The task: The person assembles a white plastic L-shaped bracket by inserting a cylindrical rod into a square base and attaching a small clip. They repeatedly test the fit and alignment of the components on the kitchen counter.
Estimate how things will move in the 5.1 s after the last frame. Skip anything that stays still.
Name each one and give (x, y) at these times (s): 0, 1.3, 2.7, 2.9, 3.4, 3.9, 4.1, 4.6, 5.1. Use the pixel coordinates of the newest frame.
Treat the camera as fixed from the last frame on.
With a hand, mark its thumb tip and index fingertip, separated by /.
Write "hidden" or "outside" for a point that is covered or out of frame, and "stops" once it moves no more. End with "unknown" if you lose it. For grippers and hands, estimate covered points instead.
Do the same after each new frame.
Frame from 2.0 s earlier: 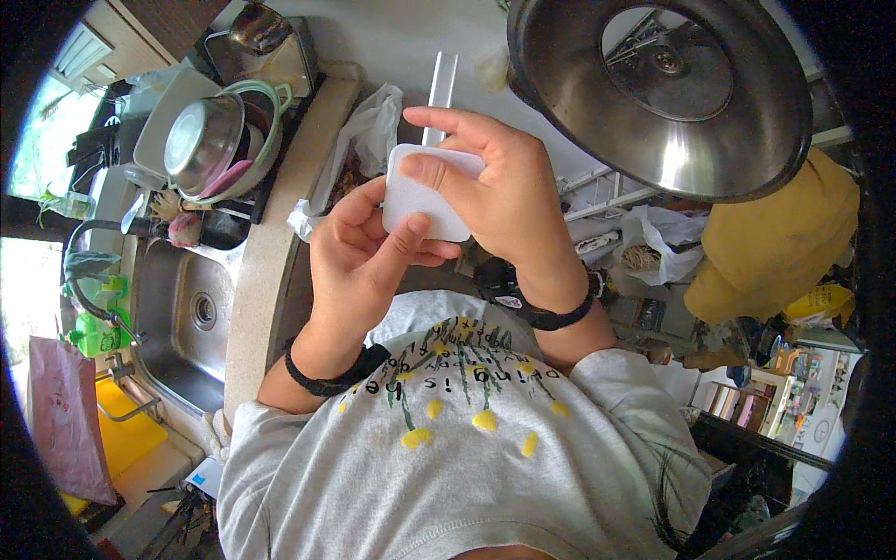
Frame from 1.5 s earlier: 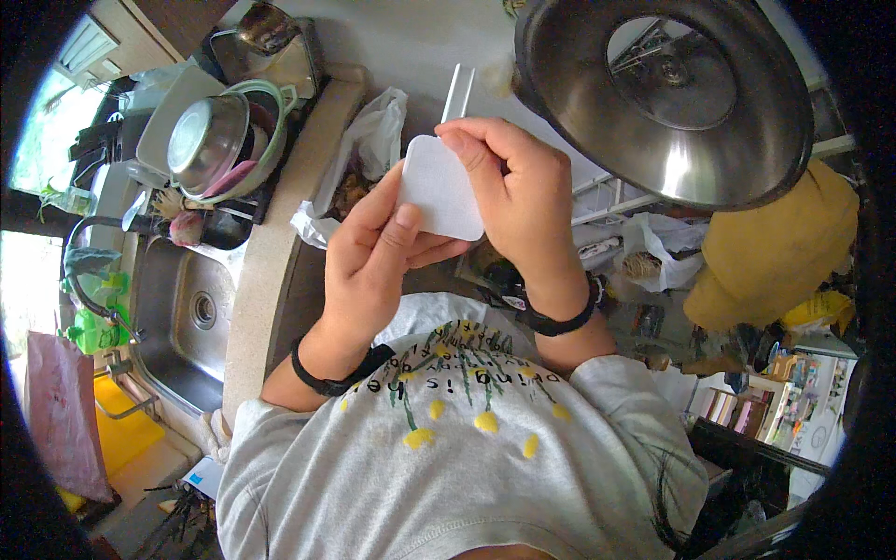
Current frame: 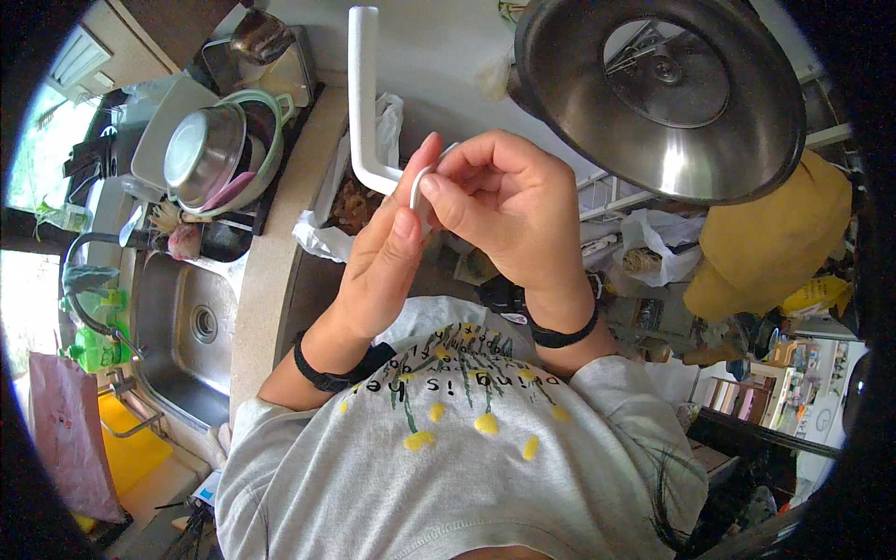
white plastic L-shaped hook with square base: (375, 174) (367, 189) (351, 191) (349, 192) (357, 189) (361, 186) (371, 182) stops
left hand: (405, 210)/(433, 142) (419, 232)/(433, 165) (431, 234)/(436, 167) (427, 228)/(440, 173) (429, 234)/(444, 174) (431, 241)/(444, 175) (425, 246)/(442, 175) (416, 243)/(436, 174) (429, 249)/(447, 176)
right hand: (426, 183)/(436, 175) (430, 218)/(439, 196) (438, 223)/(436, 203) (440, 221)/(440, 210) (447, 217)/(438, 210) (445, 225)/(436, 208) (436, 233)/(437, 215) (434, 229)/(440, 217) (443, 232)/(444, 218)

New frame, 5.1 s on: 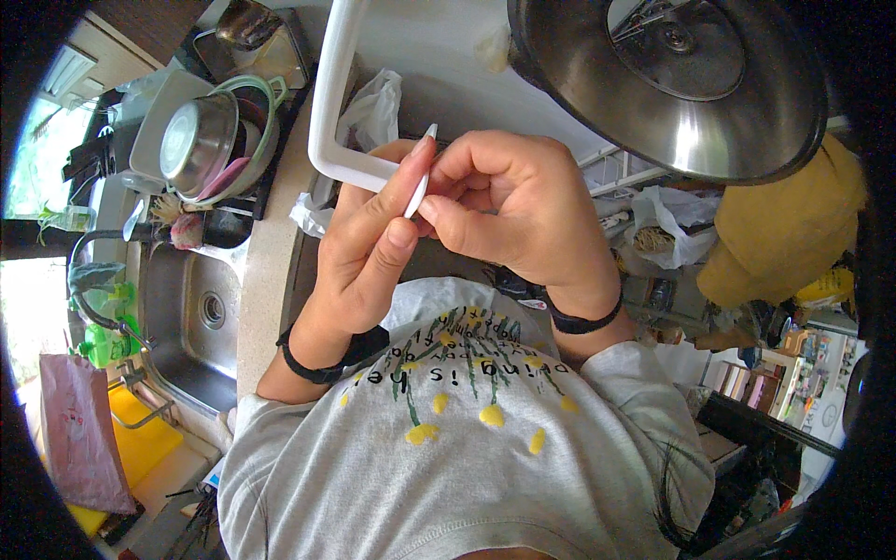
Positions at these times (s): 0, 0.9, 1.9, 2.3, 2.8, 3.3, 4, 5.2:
white plastic L-shaped hook with square base: (350, 165) (309, 246) (212, 370) (210, 377) (211, 373) (207, 369) (211, 362) (221, 339)
left hand: (411, 231)/(430, 151) (375, 289)/(370, 212) (199, 378)/(186, 372) (200, 384)/(193, 383) (201, 380)/(189, 375) (200, 376)/(189, 372) (200, 368)/(199, 364) (208, 370)/(191, 373)
right hand: (427, 212)/(428, 197) (388, 252)/(382, 248) (200, 365)/(217, 356) (203, 378)/(213, 365) (207, 376)/(212, 360) (205, 369)/(209, 355) (211, 369)/(206, 353) (233, 354)/(219, 340)

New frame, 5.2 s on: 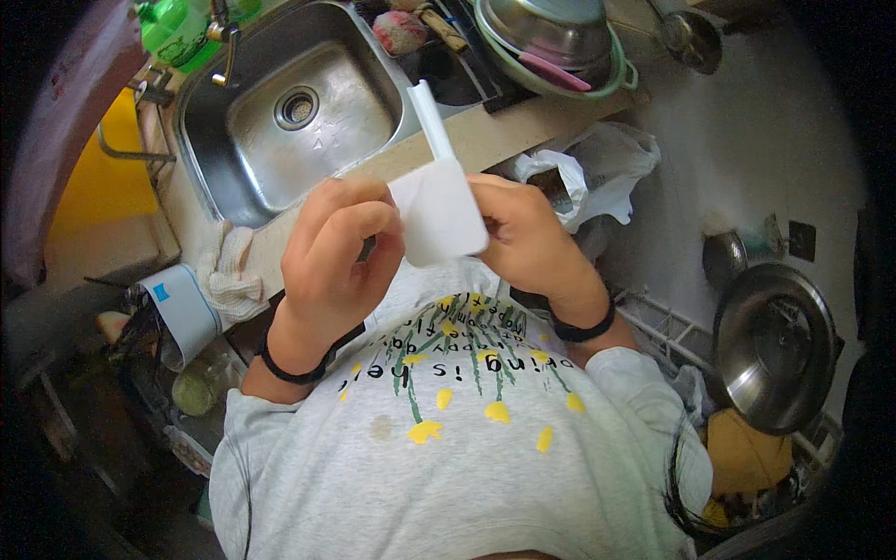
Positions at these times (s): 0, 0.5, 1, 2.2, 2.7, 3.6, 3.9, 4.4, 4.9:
white plastic L-shaped hook with square base: (440, 207) (557, 218) (630, 289) (793, 189) (815, 189) (788, 290) (786, 280) (801, 254) (760, 259)
left hand: (387, 222)/(390, 217) (413, 178)/(429, 167) (603, 151)/(605, 145) (792, 190)/(795, 181) (820, 203)/(821, 192) (819, 208)/(849, 205) (809, 173)/(834, 145) (795, 119)/(815, 92) (764, 148)/(763, 145)
right hand: (439, 238)/(431, 203) (551, 239)/(558, 221) (622, 303)/(637, 288) (748, 214)/(781, 217) (779, 192)/(806, 208) (775, 280)/(787, 278) (771, 278)/(783, 274) (791, 254)/(794, 244) (742, 259)/(751, 251)

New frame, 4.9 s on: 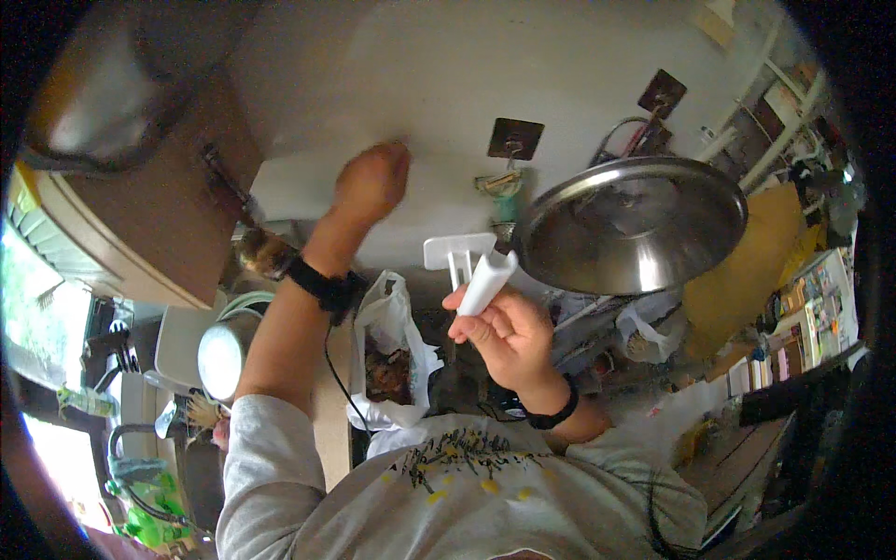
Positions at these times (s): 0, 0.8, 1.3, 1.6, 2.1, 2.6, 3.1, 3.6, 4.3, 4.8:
white plastic L-shaped hook with square base: (476, 284) (507, 306) (487, 198) (446, 80) (447, 78) (425, 74) (433, 82) (543, 86) (462, 65) (462, 70)
left hand: (398, 160)/(399, 154) (391, 88)/(401, 100) (398, 153)/(402, 157) (375, 124)/(388, 115) (331, 39)/(342, 24) (314, 225)/(329, 214) (348, 330)/(362, 324) (352, 340)/(364, 337) (350, 345)/(360, 340) (355, 348)/(363, 343)
right hand: (460, 324)/(460, 301) (488, 345)/(495, 316) (469, 245)/(467, 212) (436, 123)/(433, 101) (434, 115)/(432, 97) (413, 110)/(409, 95) (424, 116)/(420, 103) (526, 110)/(527, 96) (453, 99)/(455, 82) (449, 102)/(455, 86)

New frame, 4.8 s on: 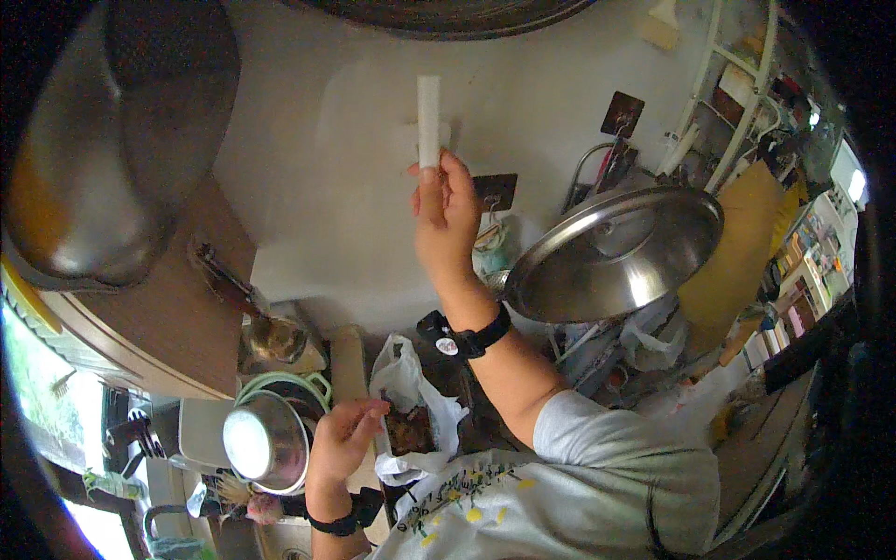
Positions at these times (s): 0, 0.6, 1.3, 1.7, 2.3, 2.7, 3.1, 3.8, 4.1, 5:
left hand: (375, 414)/(381, 408) (380, 418)/(387, 411) (389, 425)/(393, 415) (389, 422)/(394, 416) (389, 421)/(393, 412) (392, 422)/(396, 415) (396, 422)/(401, 414) (401, 425)/(402, 415) stops

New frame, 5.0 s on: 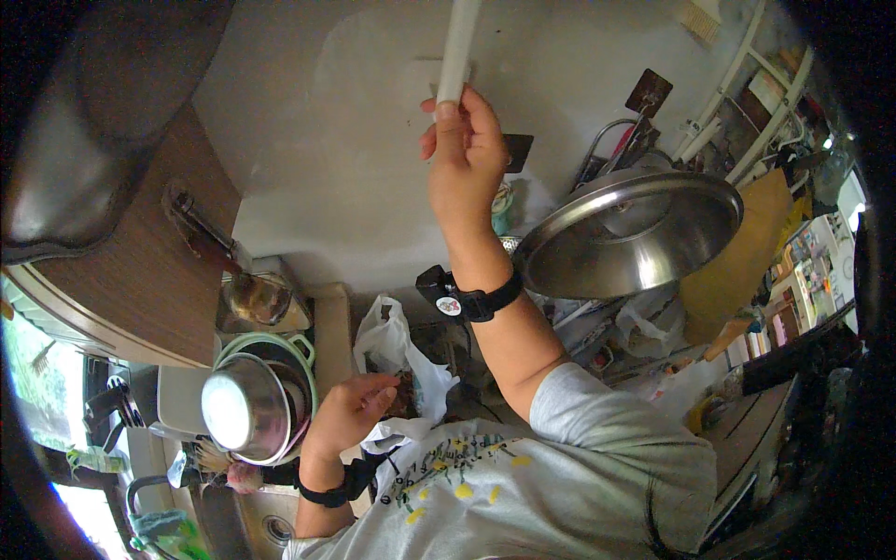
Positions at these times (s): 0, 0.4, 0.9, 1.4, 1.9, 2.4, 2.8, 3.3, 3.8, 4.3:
white plastic L-shaped hook with square base: (454, 70) (448, 75) (426, 76) (414, 70) (420, 66) (423, 66) (435, 68) (437, 64) (433, 69) (429, 67)
right hand: (444, 104)/(444, 86) (440, 107)/(439, 88) (421, 111)/(421, 92) (407, 108)/(408, 88) (410, 101)/(411, 84) (414, 103)/(414, 85) (425, 103)/(429, 83) (427, 102)/(427, 84) (423, 106)/(423, 88) (421, 110)/(422, 82)

